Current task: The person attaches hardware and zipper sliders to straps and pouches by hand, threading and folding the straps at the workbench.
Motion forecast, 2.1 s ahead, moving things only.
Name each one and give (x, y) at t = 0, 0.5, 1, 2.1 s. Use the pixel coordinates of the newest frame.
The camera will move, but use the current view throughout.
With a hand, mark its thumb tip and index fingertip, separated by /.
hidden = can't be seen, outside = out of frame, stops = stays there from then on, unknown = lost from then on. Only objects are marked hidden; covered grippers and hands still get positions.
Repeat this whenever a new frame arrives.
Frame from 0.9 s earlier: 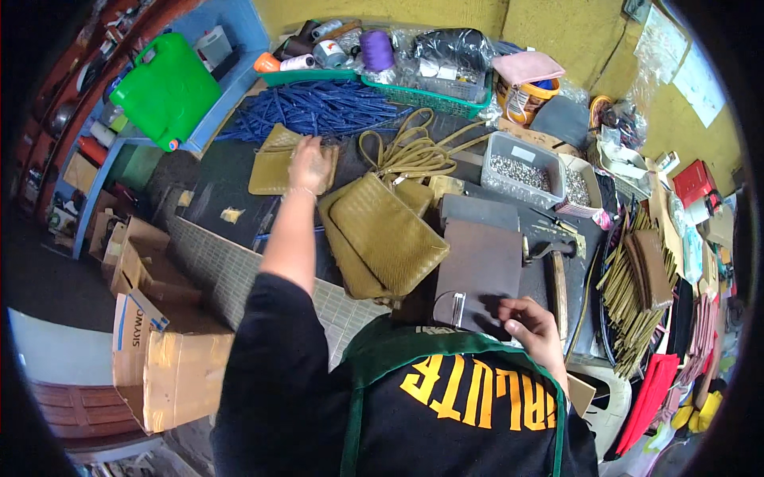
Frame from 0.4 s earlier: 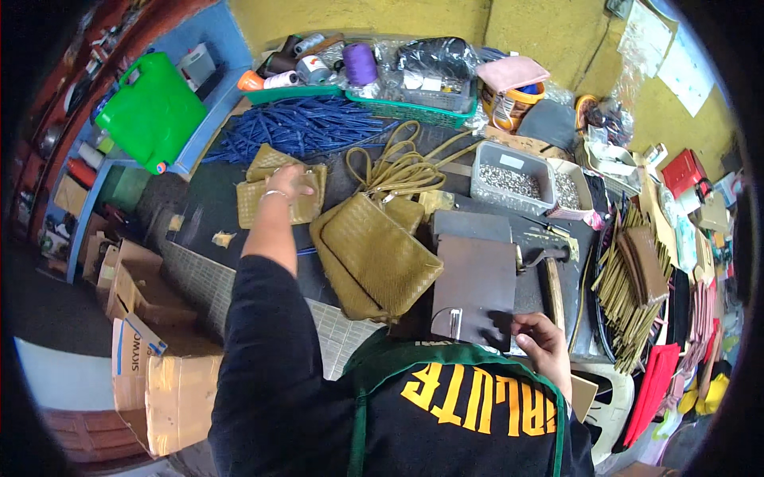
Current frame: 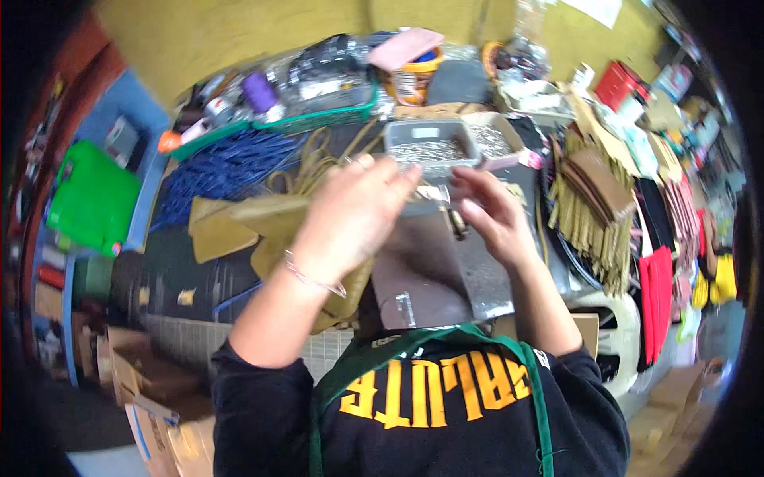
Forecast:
small olive zippered pouch: (304, 215) (374, 228) (369, 233) (413, 288)
left hand: (379, 193)/(400, 166) (433, 217)/(441, 193) (436, 218)/(432, 207) (387, 364)/(405, 280)
right hand: (464, 208)/(455, 186) (458, 218)/(458, 205) (470, 208)/(470, 206) (449, 193)/(451, 176)

